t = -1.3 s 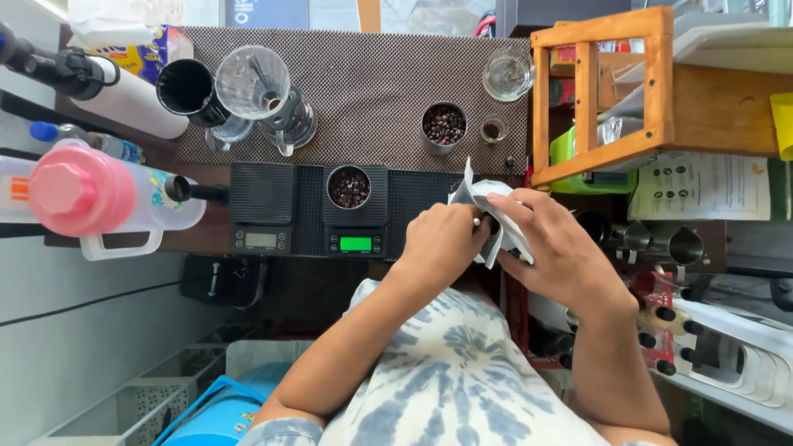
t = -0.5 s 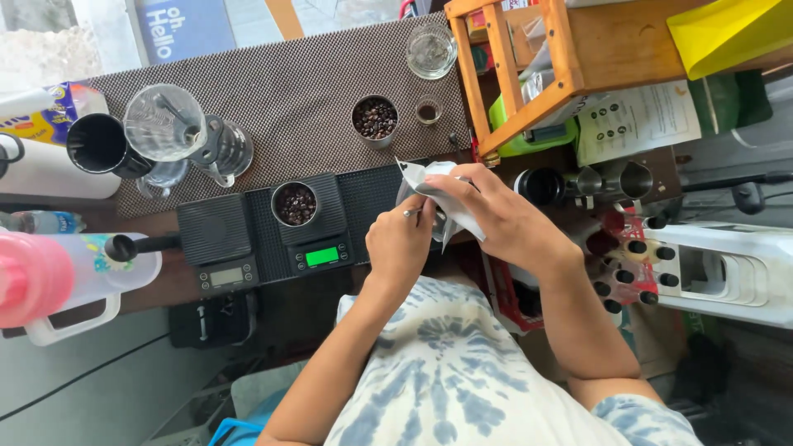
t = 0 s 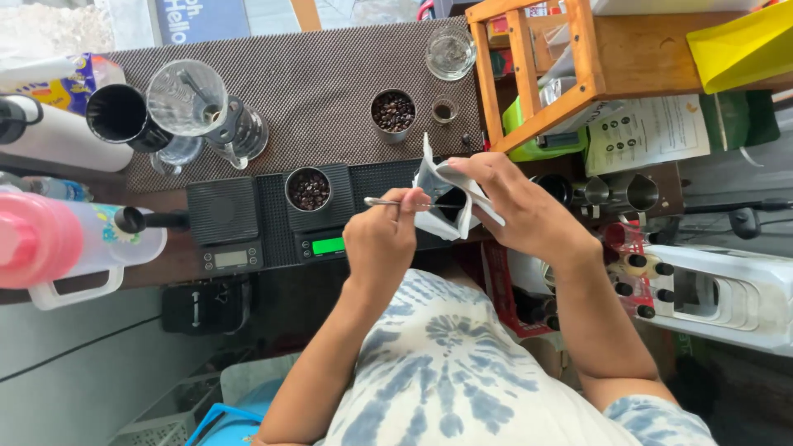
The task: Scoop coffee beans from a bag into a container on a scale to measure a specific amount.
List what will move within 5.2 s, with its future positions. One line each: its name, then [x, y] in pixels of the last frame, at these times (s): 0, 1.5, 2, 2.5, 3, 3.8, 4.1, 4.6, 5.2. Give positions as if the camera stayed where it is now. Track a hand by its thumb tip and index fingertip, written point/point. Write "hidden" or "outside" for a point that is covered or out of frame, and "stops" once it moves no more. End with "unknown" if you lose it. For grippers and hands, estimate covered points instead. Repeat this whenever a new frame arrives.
long twisted metal spoon: [415, 204] [208, 229] [197, 227] [269, 232] [433, 224] [452, 190] [441, 189] [382, 183] [347, 193]
left hand: [415, 191]/[421, 196] [125, 241]/[160, 245] [157, 222]/[177, 228] [171, 237]/[210, 242] [441, 222]/[435, 225] [455, 198]/[449, 201] [452, 190]/[446, 197] [377, 163]/[387, 175] [306, 173]/[327, 185]

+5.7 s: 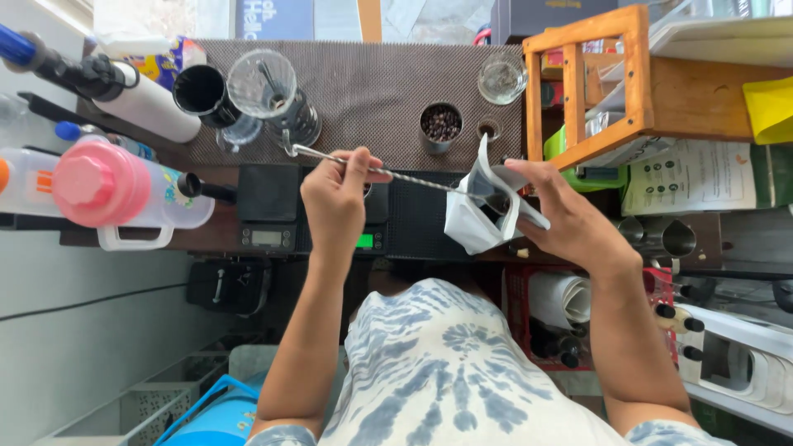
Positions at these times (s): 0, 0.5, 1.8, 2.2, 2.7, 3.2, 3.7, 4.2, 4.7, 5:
white coffee bean bag: [488, 204] [505, 196] [501, 200] [504, 206] [497, 205] [483, 208] [486, 205] [492, 201] stops
long twisted metal spoon: [394, 175] hidden hidden hidden hidden [464, 211] [416, 200] [389, 199] [383, 199] [388, 205]
left hand: [361, 150]/[376, 164] [501, 213]/[495, 215] [492, 218]/[484, 224] [488, 218]/[478, 216] [481, 213]/[470, 222] [473, 207]/[458, 221] [400, 193]/[407, 199] [339, 188]/[356, 197] [322, 194]/[340, 201] [322, 200]/[342, 206]
right hand: [515, 221]/[510, 166] [522, 226]/[514, 166] [514, 229]/[513, 171] [513, 231]/[511, 170] [507, 230]/[503, 169] [500, 225]/[493, 175] [514, 220]/[511, 165] [518, 218]/[515, 160] stops

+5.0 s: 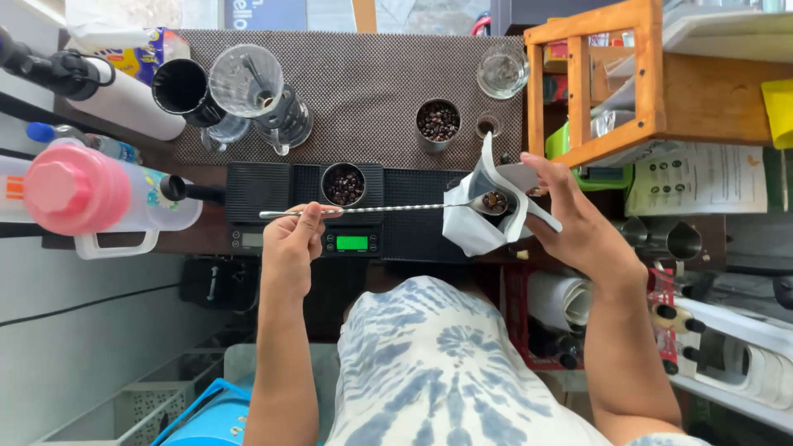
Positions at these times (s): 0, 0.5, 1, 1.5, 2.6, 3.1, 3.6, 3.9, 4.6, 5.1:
white coffee bean bag: [493, 203] [487, 204] [486, 203] [488, 206] [481, 208] [481, 206] [485, 206] [488, 211] [480, 219] [457, 224]
long twisted metal spoon: [384, 208] [329, 208] [251, 205] [242, 207] [286, 199] [278, 196] [362, 282] [470, 224] [449, 197] [436, 204]
left hand: [314, 203]/[336, 209] [255, 221]/[278, 223] [188, 218]/[209, 221] [190, 215]/[209, 216] [271, 195]/[269, 203] [262, 192]/[261, 202] [319, 290]/[327, 276] [473, 221]/[458, 229] [442, 226]/[440, 221] [439, 225]/[433, 231]
right hand: [518, 221]/[524, 158] [520, 215]/[524, 156] [518, 216]/[524, 156] [520, 217]/[528, 160] [512, 221]/[516, 163] [512, 223]/[515, 163] [516, 223]/[522, 164] [509, 232]/[510, 173] [492, 249]/[468, 187] [484, 260]/[446, 203]

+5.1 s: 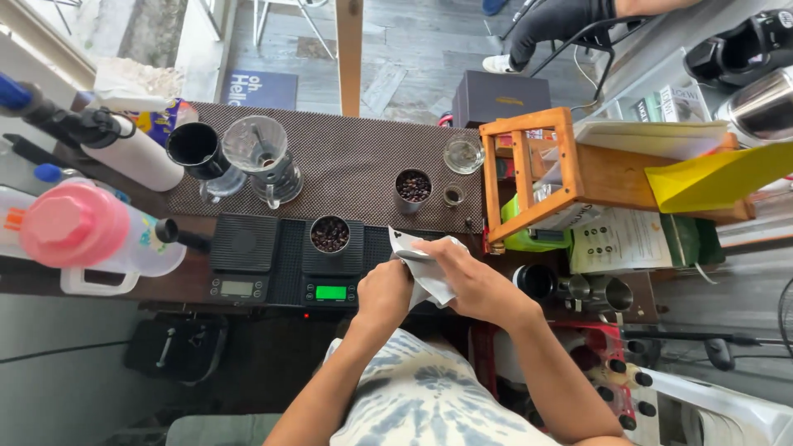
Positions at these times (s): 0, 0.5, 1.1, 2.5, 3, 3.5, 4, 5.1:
white coffee bean bag: [425, 266] [425, 269] [438, 267] [440, 254] stops
long twisted metal spoon: [408, 255] [388, 262] [364, 256] [345, 242] [247, 249] [248, 237] [265, 242] hidden
left hand: [410, 274]/[406, 280] [389, 256]/[394, 267] [339, 241]/[354, 253] [286, 226]/[306, 239] [189, 247]/[213, 257] [214, 225]/[227, 237] [234, 228]/[246, 241] [439, 256]/[437, 261]
right hand: [449, 300]/[416, 248] [449, 294]/[421, 243] [449, 280]/[442, 235] [462, 267]/[457, 221] [462, 265]/[458, 220] [465, 265]/[460, 221] [466, 266]/[464, 220] [460, 270]/[448, 229]

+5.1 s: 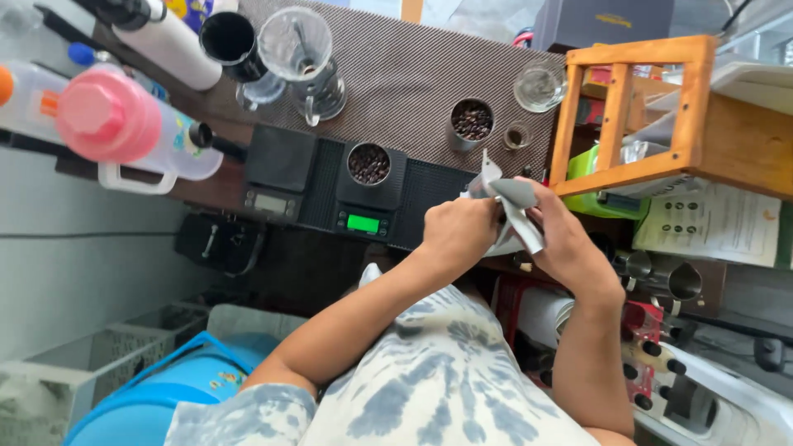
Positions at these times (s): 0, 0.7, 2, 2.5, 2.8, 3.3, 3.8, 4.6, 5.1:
white coffee bean bag: [506, 208] [499, 202] [502, 206] [499, 205] [501, 205] [501, 205] [506, 208] [520, 220] [520, 221]
long twisted metal spoon: hidden [484, 198] [405, 169] [334, 155] [276, 146] [283, 135] [307, 139] [500, 215] hidden
left hand: [497, 210]/[492, 215] [485, 192]/[473, 210] [346, 132]/[364, 151] [264, 130]/[287, 153] [218, 124]/[243, 142] [245, 108]/[261, 128] [284, 120]/[289, 133] [511, 215]/[497, 221] [495, 227]/[481, 232]
right hand: [518, 232]/[520, 182] [516, 230]/[528, 169] [516, 230]/[538, 167] [515, 226]/[538, 169] [516, 226]/[540, 170] [517, 229]/[540, 169] [517, 230]/[542, 169] [520, 244]/[547, 177] [526, 252]/[540, 186]

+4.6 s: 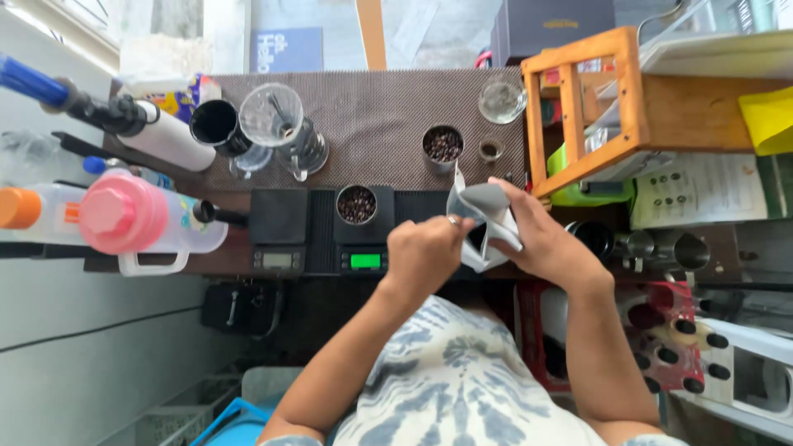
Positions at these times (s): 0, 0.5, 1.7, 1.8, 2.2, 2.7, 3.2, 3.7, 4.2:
white coffee bean bag: [482, 223] [483, 224] [479, 225] [479, 225] [477, 225] [479, 221] [476, 216] [472, 212] [470, 210]
long twisted metal spoon: [461, 223] hidden [441, 218] [433, 215] [408, 212] [386, 211] [378, 213] [357, 216] [291, 214]
left hand: [470, 221]/[460, 229] [469, 235]/[459, 242] [452, 214]/[452, 224] [439, 207]/[442, 219] [394, 198]/[406, 218] [341, 196]/[359, 210] [316, 197]/[332, 213] [291, 210]/[310, 224] [235, 219]/[253, 232]
right hand: [490, 245]/[493, 180] [499, 251]/[490, 189] [494, 241]/[493, 188] [495, 242]/[495, 188] [492, 245]/[491, 189] [497, 240]/[500, 184] [501, 236]/[501, 181] [497, 228]/[499, 176] [493, 229]/[497, 174]

